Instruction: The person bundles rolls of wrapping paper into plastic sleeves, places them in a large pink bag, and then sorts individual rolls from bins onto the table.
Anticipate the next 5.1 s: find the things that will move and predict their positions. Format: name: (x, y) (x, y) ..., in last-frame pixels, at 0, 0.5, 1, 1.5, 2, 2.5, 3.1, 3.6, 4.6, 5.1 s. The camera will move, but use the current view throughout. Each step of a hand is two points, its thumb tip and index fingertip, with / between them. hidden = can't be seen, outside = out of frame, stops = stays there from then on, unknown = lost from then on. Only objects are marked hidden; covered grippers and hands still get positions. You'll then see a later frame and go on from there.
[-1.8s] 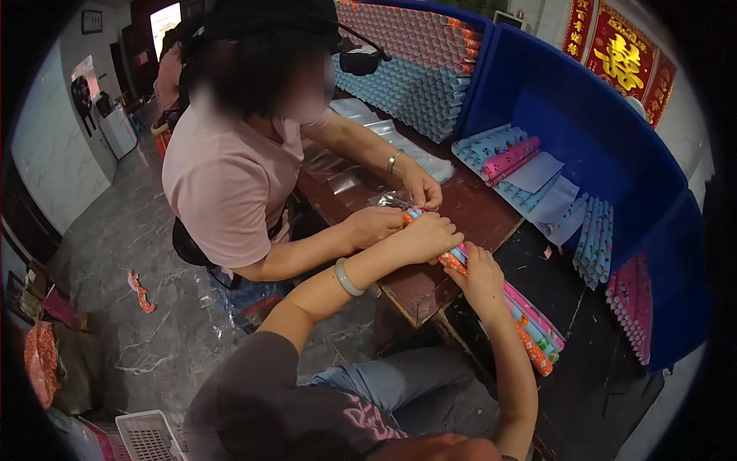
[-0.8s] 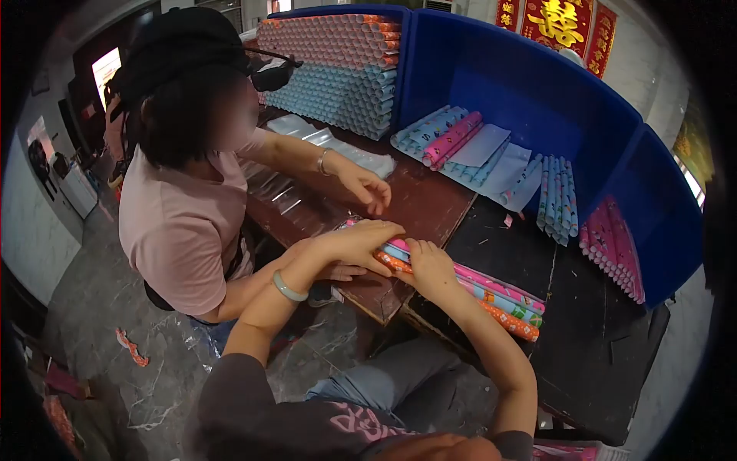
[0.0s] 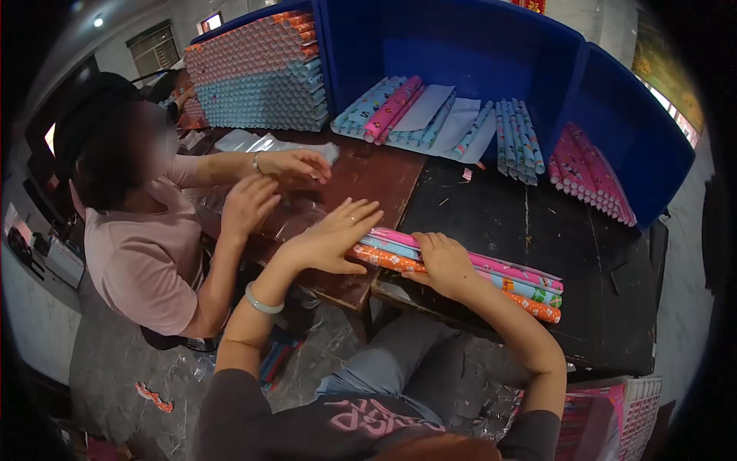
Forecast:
bundle of three wrapping paper rolls (orange, blue, pink): (438, 263) (474, 278) (476, 280) (459, 278) (442, 265) (440, 269) (451, 284) (444, 282) stops
clear plastic sleeve: (271, 219) (347, 237) (372, 248) (364, 242) (439, 262) (451, 270) (484, 284) (470, 279) (459, 272) (467, 275)
left hand: (362, 263)/(381, 211) (423, 285)/(433, 245) (435, 292)/(448, 251) (413, 283)/(425, 243) (499, 322)/(514, 287) (450, 301)/(469, 254) (480, 334)/(509, 273) (451, 309)/(465, 257) stops
right hand: (409, 273)/(418, 235) (434, 291)/(445, 251) (588, 305)/(570, 290) (576, 311)/(569, 293) (559, 318)/(553, 294) (558, 326)/(552, 302) (563, 340)/(569, 323) (545, 325)/(540, 326) (543, 336)/(544, 334) (537, 337)/(535, 340)

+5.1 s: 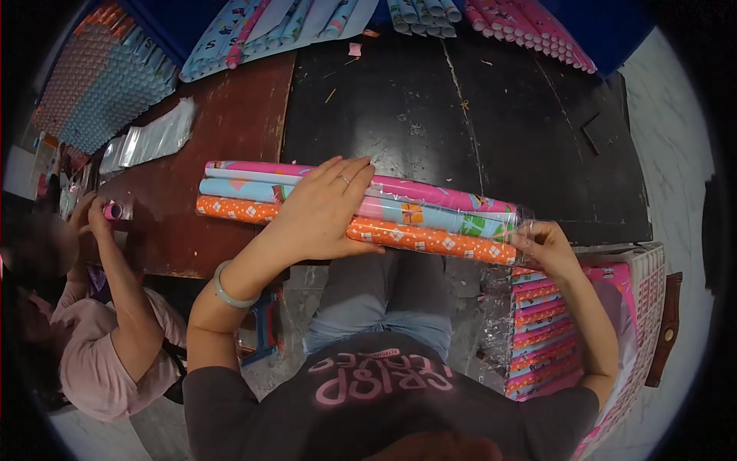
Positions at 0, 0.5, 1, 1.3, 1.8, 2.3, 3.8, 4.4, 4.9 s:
bundle of three wrapping paper rolls (orange, blue, pink): (359, 207) (349, 205) (343, 204) (346, 203) (346, 205) (362, 211) (440, 235) (461, 254) (416, 271)
clear plastic sleeve: (371, 210) (360, 207) (355, 206) (357, 205) (357, 207) (375, 214) (471, 243) (480, 266) (436, 289)
left hand: (379, 245)/(370, 167) (376, 246)/(368, 170) (374, 248)/(368, 170) (374, 247)/(366, 169) (374, 247)/(366, 170) (381, 248)/(374, 171) (381, 257)/(401, 178) (380, 260)/(408, 189) (369, 268)/(410, 212)
right hand: (513, 240)/(512, 242) (511, 241)/(515, 245) (526, 222)/(525, 228) (522, 210)/(515, 214) (528, 236)/(523, 231) (511, 257)/(510, 261) (567, 259)/(557, 259) (560, 308)/(549, 298) (503, 339)/(490, 341)

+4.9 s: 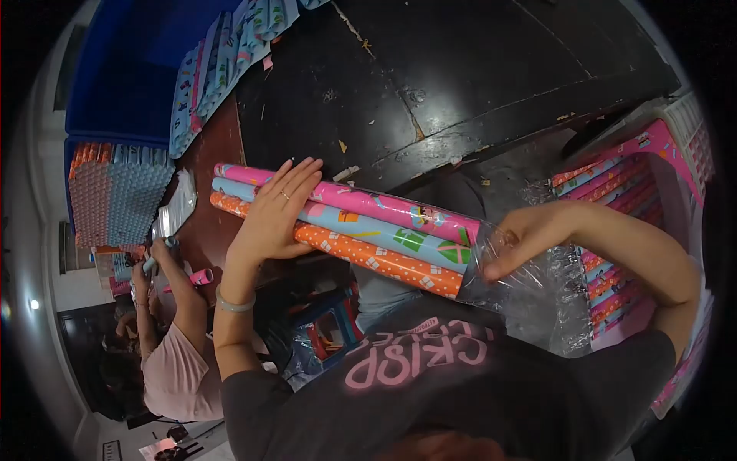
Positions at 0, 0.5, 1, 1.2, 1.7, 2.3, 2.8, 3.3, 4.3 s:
bundle of three wrapping paper rolls (orange, blue, pink): (343, 226) (340, 229) (492, 282) (549, 310) (615, 338) (629, 316) (639, 326) (630, 319) (626, 319)
clear plastic sleeve: (378, 236) (367, 241) (500, 297) (545, 323) (606, 344) (620, 322) (631, 332) (622, 325) (618, 325)
left hand: (322, 238)/(322, 174) (299, 258)/(345, 234) (508, 319)/(528, 286) (557, 327)/(560, 325) (592, 363)/(598, 353) (561, 307)/(560, 299) (556, 262)/(562, 253) (582, 237)/(594, 227) (583, 238)/(595, 227)
right hand: (487, 274)/(493, 279) (483, 297)/(478, 299) (531, 390)/(528, 391) (505, 409)/(500, 406) (545, 378)/(541, 377) (581, 353)/(582, 347) (618, 325)/(625, 321) (638, 306)/(651, 298) (635, 314)/(639, 310)

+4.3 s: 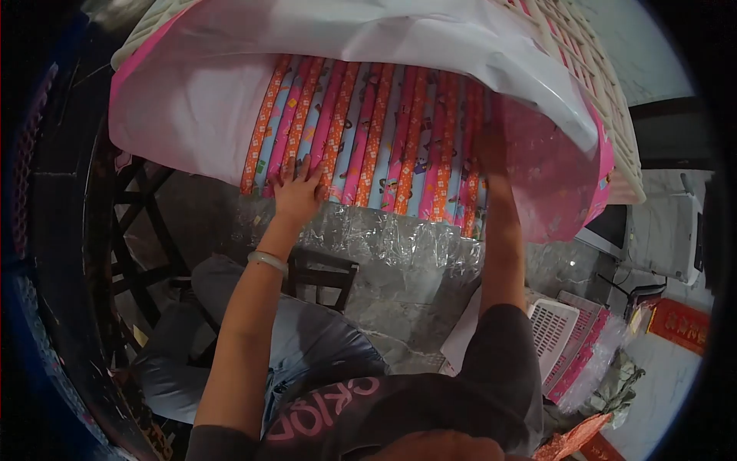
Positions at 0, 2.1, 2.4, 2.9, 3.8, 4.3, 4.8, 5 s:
pink wrapping paper roll: (65, 394) (65, 394) (65, 394) (65, 394) (63, 396) (63, 396) (69, 414) (80, 432)
left hand: (322, 188)/(321, 164) (326, 192)/(322, 173) (321, 231)/(315, 191) outside (84, 416)/(89, 420) (83, 417)/(87, 416) (93, 438)/(94, 438) (102, 450)/(104, 449)
right hand: (478, 146)/(479, 137) (434, 167)/(428, 149) (309, 277)/(291, 262) (203, 392)/(189, 390) (50, 356)/(46, 346) stops

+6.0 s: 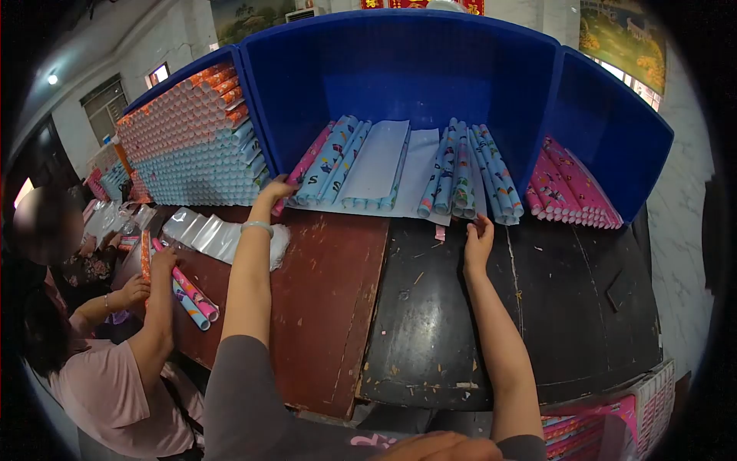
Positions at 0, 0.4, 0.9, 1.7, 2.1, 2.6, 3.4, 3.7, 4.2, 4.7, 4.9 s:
bunch of light blue wrapping paper rolls: (450, 168) (450, 168) (453, 169) (440, 168) (425, 167) (438, 174) (419, 174) (413, 173) (411, 173) (384, 170) (385, 168)
left hand: (302, 185)/(293, 179) (304, 187)/(296, 177) (447, 177)/(446, 172) (441, 174)/(429, 167) (424, 171)/(416, 165) (423, 177)/(421, 172) (392, 151)/(387, 147) (360, 164)/(353, 155) (404, 182)/(401, 170) (373, 180)/(375, 168) (372, 180)/(373, 168)
right hand: (470, 224)/(478, 214) (472, 219)/(483, 208) (448, 175)/(465, 162) (437, 176)/(453, 165) (423, 177)/(437, 164) (427, 184)/(450, 162) (426, 180)/(441, 165) (419, 180)/(432, 170) (407, 178)/(423, 168) (374, 171)/(395, 161) (375, 172)/(397, 159)

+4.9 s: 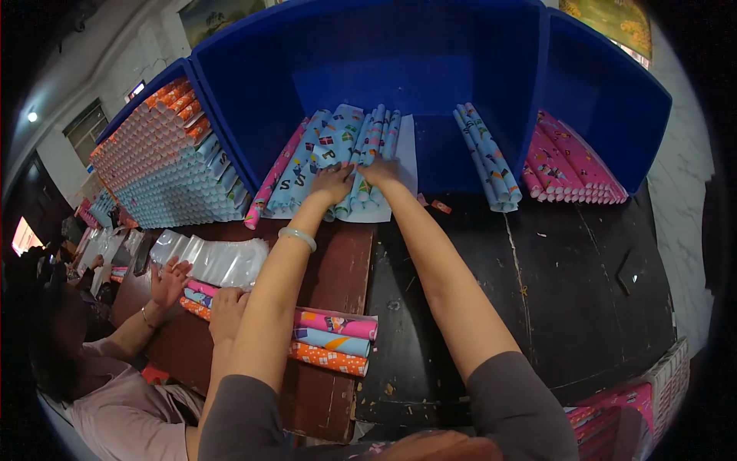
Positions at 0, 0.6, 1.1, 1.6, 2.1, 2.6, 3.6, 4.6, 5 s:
bundle of three wrapping paper rolls (orange, blue, pink): (295, 332) (295, 332) (288, 338) (291, 323) (374, 351) (391, 352) (376, 337) (381, 333) (389, 358)
clear plastic sleeve: hidden hidden hidden hidden hidden hidden (194, 267) (188, 268) (193, 322)
left hand: (352, 177)/(352, 164) (322, 165)/(309, 147) (235, 281)/(236, 243) (296, 335)/(291, 309) (353, 387)/(338, 335) (359, 379)/(339, 340) (259, 261)/(250, 257) (236, 261)/(235, 265) (258, 347)/(245, 343)
right hand: (354, 167)/(377, 150) (369, 170)/(391, 156) (306, 368)/(303, 300) (284, 339)/(281, 309) (399, 382)/(390, 339) (426, 383)/(415, 342) (321, 357)/(317, 323) (322, 354)/(321, 317) (345, 382)/(338, 347)

